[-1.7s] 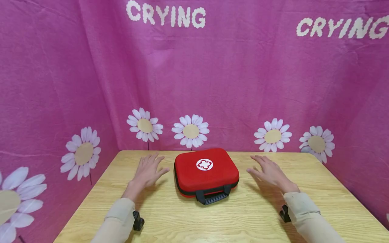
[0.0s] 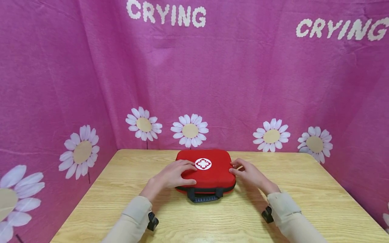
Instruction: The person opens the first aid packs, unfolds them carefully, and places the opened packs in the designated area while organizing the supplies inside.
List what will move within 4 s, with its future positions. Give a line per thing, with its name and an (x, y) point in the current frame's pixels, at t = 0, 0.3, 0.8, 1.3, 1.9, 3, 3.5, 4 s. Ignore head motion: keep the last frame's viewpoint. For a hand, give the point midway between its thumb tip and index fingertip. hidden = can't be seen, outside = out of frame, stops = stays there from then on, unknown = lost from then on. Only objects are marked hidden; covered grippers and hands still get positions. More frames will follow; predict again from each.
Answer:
left hand: (199, 175) (196, 173) (193, 172) (189, 169) (184, 166) (209, 167) unknown
right hand: (231, 166) (231, 168) (230, 173) (229, 177) (226, 180) (225, 167) (231, 163) (232, 166)

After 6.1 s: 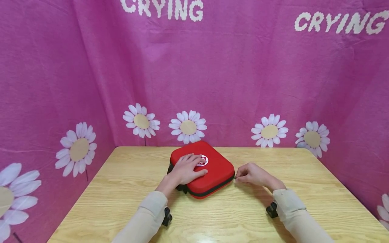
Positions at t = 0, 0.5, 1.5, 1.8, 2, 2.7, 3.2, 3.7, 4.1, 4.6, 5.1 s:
right hand: (237, 179) (232, 184) (235, 170) (235, 173) (234, 175) (232, 181) (229, 182) (227, 183) (224, 183) (227, 182) (235, 173)

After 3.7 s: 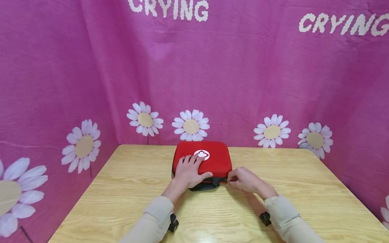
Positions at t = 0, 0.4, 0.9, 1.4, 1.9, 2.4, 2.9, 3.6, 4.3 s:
left hand: (209, 164) (209, 163) (210, 165) (205, 169) (205, 171) stops
right hand: (229, 182) (226, 183) (229, 181) (237, 173) (236, 174) (231, 180) (226, 183) (229, 178) (233, 177)

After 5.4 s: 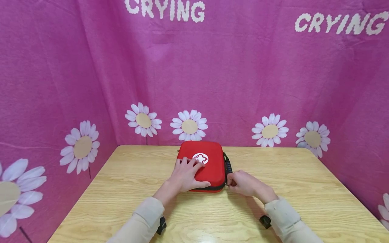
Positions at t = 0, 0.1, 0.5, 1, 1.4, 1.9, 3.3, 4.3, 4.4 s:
left hand: (208, 172) (209, 171) (210, 171) (211, 170) (207, 175) (202, 178) (212, 175) (205, 174) (202, 173)
right hand: (230, 184) (230, 186) (229, 187) (225, 188) (231, 184) (235, 177) (229, 186) (234, 180) (234, 180)

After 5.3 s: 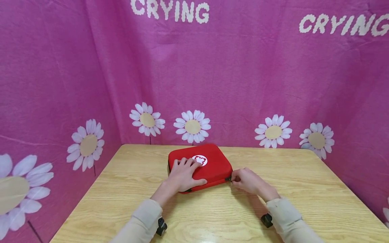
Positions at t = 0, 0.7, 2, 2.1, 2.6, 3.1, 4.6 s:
left hand: (206, 170) (196, 164) (185, 160) (186, 161) (190, 163) (183, 165) (187, 170)
right hand: (234, 180) (232, 171) (215, 164) (212, 170) (216, 163) (217, 158) (182, 174)

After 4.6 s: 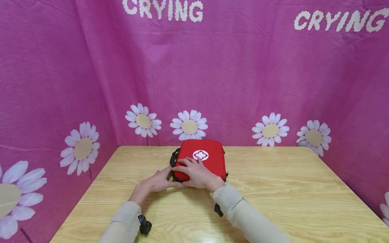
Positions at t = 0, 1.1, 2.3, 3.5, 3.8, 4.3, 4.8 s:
red zippered first aid case: (200, 163) (201, 161) (209, 163) (221, 164) (220, 165) (217, 168) (217, 168)
left hand: (184, 171) (184, 168) (183, 168) (181, 168) (180, 169) (175, 171) (174, 164)
right hand: (179, 175) (184, 165) (230, 143) (268, 158) (269, 172) (267, 182) (258, 173)

